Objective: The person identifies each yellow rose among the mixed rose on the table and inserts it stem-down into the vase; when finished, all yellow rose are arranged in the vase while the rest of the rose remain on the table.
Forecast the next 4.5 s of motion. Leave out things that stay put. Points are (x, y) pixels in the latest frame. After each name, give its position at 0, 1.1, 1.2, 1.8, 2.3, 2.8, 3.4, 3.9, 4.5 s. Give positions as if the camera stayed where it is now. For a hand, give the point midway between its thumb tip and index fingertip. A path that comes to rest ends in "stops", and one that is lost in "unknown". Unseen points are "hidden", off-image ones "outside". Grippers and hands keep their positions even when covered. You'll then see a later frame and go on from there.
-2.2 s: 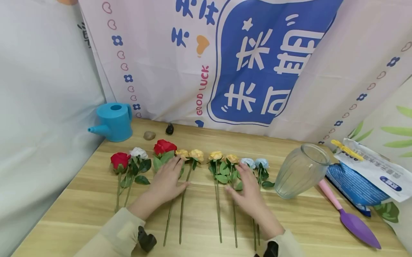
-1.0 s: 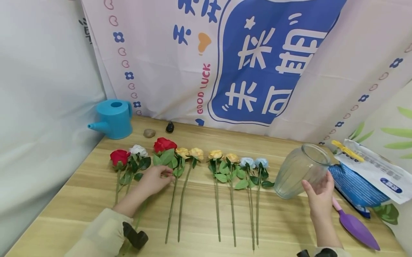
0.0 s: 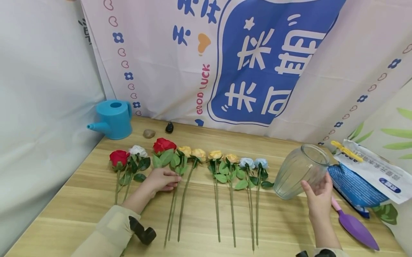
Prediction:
yellow rose: (177, 180) (221, 136) (229, 133) (283, 100) (310, 102) (313, 128) (314, 135) (327, 161) (327, 161)
left hand: (175, 177) (217, 143) (225, 140) (277, 105) (305, 108) (304, 134) (302, 139) (302, 141) (243, 131)

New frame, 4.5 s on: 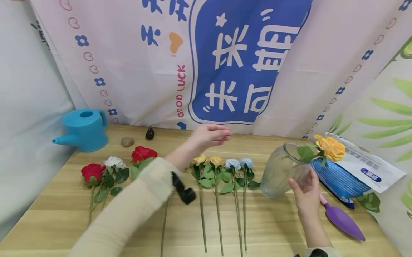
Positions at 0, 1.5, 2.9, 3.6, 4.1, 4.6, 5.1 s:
yellow rose: (167, 203) (176, 182) (275, 98) (287, 113) (290, 134) (289, 142) (287, 148)
left hand: (223, 132) (175, 177) (272, 93) (285, 109) (286, 133) (286, 139) (280, 139)

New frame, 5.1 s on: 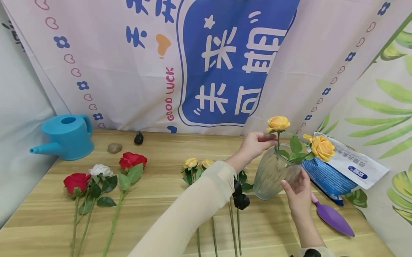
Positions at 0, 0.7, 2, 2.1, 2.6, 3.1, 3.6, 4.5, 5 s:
yellow rose: (192, 178) (192, 178) (189, 191) (189, 190) (192, 160) (229, 120) (254, 94) (275, 131) (273, 131)
left hand: (271, 140) (192, 153) (187, 196) (186, 194) (190, 167) (230, 134) (256, 103) (272, 139) (270, 133)

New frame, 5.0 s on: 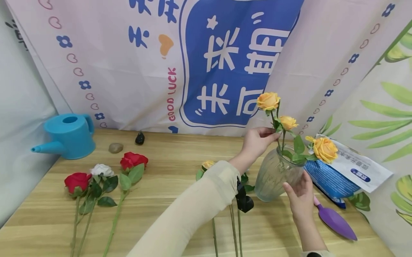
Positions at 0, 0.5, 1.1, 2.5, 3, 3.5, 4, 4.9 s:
yellow rose: (276, 133) (281, 141) (282, 149) stops
yellow rose: (207, 166) (207, 166) (207, 166) (209, 192) (211, 176) (230, 131) (265, 98) (270, 100)
left hand: (273, 135) (274, 141) (227, 145) (205, 194) (207, 178) (229, 136) (262, 103) (268, 106)

